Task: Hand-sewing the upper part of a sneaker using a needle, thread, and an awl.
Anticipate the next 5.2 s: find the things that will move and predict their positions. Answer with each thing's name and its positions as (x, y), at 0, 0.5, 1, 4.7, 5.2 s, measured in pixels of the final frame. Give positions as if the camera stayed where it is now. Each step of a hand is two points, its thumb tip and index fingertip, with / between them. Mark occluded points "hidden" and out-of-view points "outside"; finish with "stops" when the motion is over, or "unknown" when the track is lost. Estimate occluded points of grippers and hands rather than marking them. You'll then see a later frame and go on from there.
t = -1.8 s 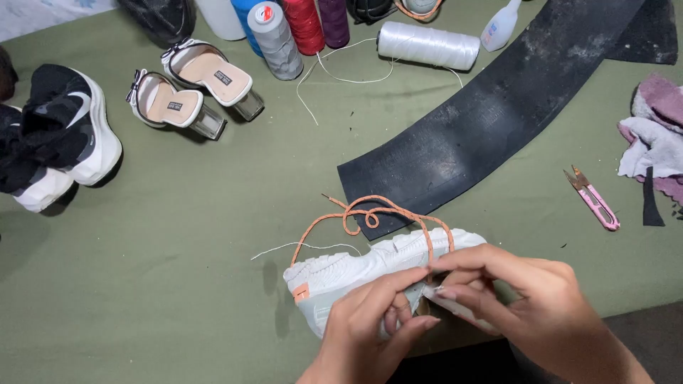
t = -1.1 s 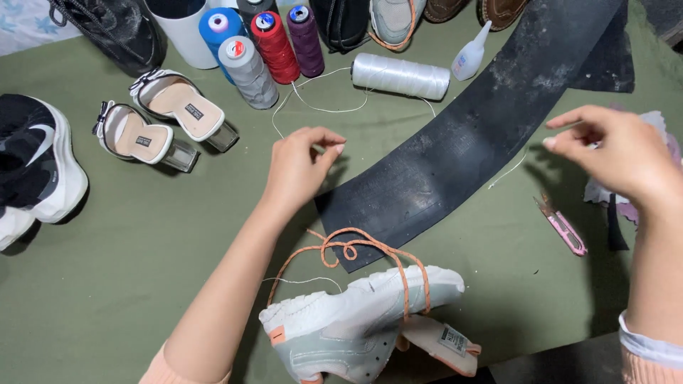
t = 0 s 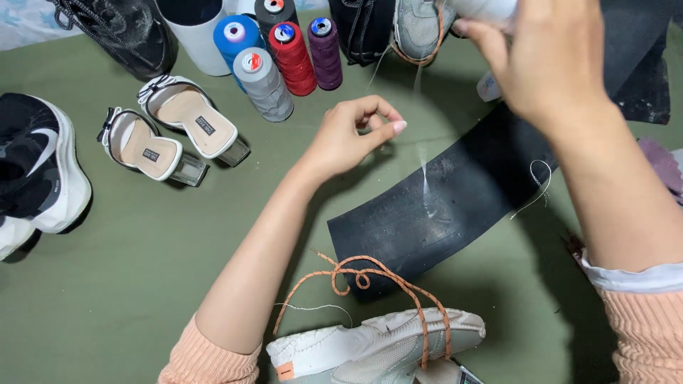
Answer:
large spool of white thread: (493, 9) (566, 10) (420, 54) (400, 95) (400, 95)
long strand of white thread: (423, 165) (412, 122) (446, 163) hidden (404, 249)
left hand: (402, 125)/(396, 127) (411, 136)/(388, 72) (383, 149)/outside outside outside
right hand: (466, 25)/outside outside/(554, 6) (472, 87)/(513, 3) unknown

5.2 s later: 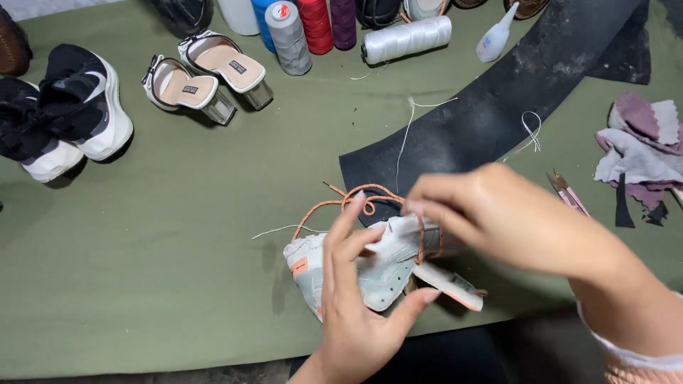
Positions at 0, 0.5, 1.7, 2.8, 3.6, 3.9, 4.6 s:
long strand of white thread: (403, 149) (388, 263) (270, 248) (446, 209) (384, 231) (381, 231) (373, 229)
left hand: (437, 296)/(391, 240) (354, 272)/(352, 263) (376, 242)/(374, 232) (373, 246)/(373, 229) (365, 237)/(369, 241) (360, 235)/(357, 243) (331, 237)/(325, 233)
right hand: (414, 210)/(419, 224) (454, 262)/(434, 268) (425, 229)/(419, 233) (593, 152)/(587, 154) (410, 233)/(401, 218) (402, 230)/(413, 237) (404, 220)/(411, 228)

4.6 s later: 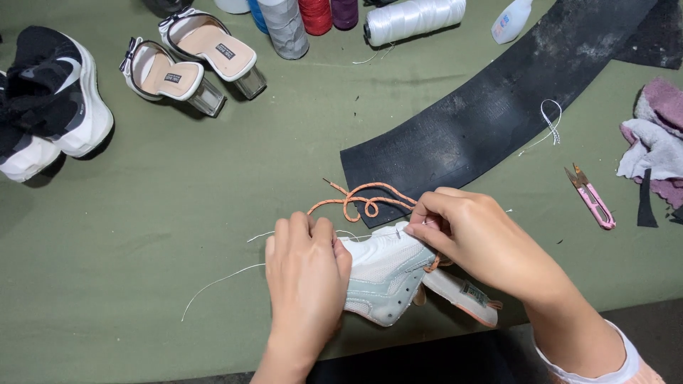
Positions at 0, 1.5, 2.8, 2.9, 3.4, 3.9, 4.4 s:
long strand of white thread: (379, 236) (382, 237) (418, 245) (417, 243) (434, 215) (417, 240) (406, 248)
left hand: (332, 243)/(326, 240) (379, 237)/(378, 240) (373, 235)/(377, 242) (373, 235)/(375, 242) (371, 235)/(402, 213) (375, 237)/(396, 215) (373, 238)/(396, 220)
right hand: (414, 227)/(422, 236) (389, 235)/(408, 243) (506, 288)/(495, 284) (504, 284)/(504, 288) (500, 185)/(500, 201) (450, 212)/(453, 232) (408, 208)/(418, 231)

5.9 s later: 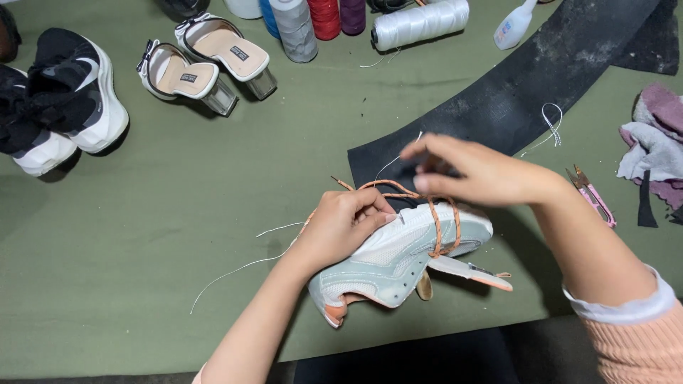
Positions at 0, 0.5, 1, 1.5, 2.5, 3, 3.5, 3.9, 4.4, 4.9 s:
white and grey sneaker with orange laces: (395, 251) (374, 210) (373, 180) (379, 180) (386, 185) (384, 184) (387, 188) (387, 190) (390, 191) (385, 182)
long strand of white thread: (386, 169) (397, 151) (400, 139) (399, 138) (243, 252) (242, 250) (243, 250) (243, 252) (244, 251) (239, 257)
wooden-handled awl: (424, 285) (424, 285) (424, 285) (424, 285) (414, 223) (414, 222) hidden hidden hidden hidden
left hand: (384, 218)/(389, 217) (376, 172)/(381, 171) (377, 144)/(376, 151) (374, 152)/(373, 158) (363, 159)/(368, 172) (372, 165)/(380, 173) (351, 182)/(376, 177) (352, 183)/(376, 177) (370, 174)/(382, 177) (376, 161)/(375, 169)
right hand: (414, 187)/(406, 156) (418, 199)/(424, 176) (420, 163)/(418, 149) (472, 181)/(480, 180) (399, 239)/(423, 212) (407, 217)/(409, 202) (412, 224)/(398, 222) (408, 224)/(395, 224) (409, 225)/(409, 241) (396, 208)/(390, 223)

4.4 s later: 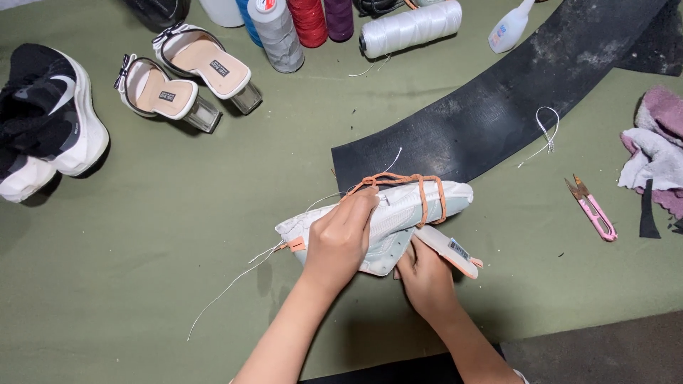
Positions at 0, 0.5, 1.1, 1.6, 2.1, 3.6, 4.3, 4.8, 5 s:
white and grey sneaker with orange laces: (380, 221) (375, 210) (374, 192) (373, 192) (372, 191) (368, 190) (370, 188) (369, 197) (367, 196)
left hand: (359, 203)/(371, 206) (365, 189)/(365, 196) (392, 206)/(365, 171) (369, 196)/(365, 178) (373, 183)/(362, 170) (375, 181)/(361, 171) (370, 180)/(363, 171) (362, 178)/(355, 178) (360, 176)/(354, 179)
right hand: (403, 248)/(403, 264) (389, 233)/(383, 247) (387, 214)/(395, 236) (387, 215)/(391, 236) (387, 209)/(385, 207) (381, 216)/(389, 201) (388, 221)/(385, 205) (391, 224)/(391, 241) (391, 235)/(396, 244)

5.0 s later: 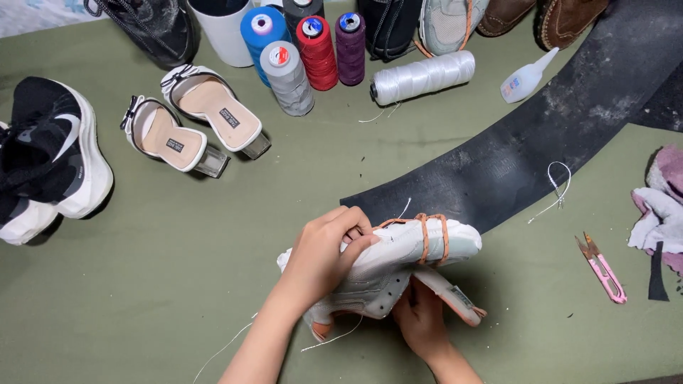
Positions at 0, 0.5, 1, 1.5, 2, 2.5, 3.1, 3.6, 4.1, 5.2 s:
long strand of white thread: (229, 343) (229, 344) (234, 344) (236, 351) (238, 353) (242, 352) (242, 354) (244, 357) stops
left hand: (372, 240)/(366, 244) (368, 247)/(364, 236) (380, 244)/(385, 235) (377, 233)/(381, 228) (346, 251)/(370, 256) (359, 260)/(372, 259) (373, 245)/(371, 253) (359, 248)/(374, 260) (359, 249)/(382, 239) (367, 258)/(386, 244)
right hand: (399, 288)/(404, 298) (401, 284)/(396, 273) (398, 286)/(404, 300) (399, 285)/(395, 296) (396, 288)/(387, 276) (393, 288)/(386, 280) (395, 287)/(387, 277) (397, 283)/(408, 287) (401, 285)/(404, 274) (396, 284)/(407, 268)

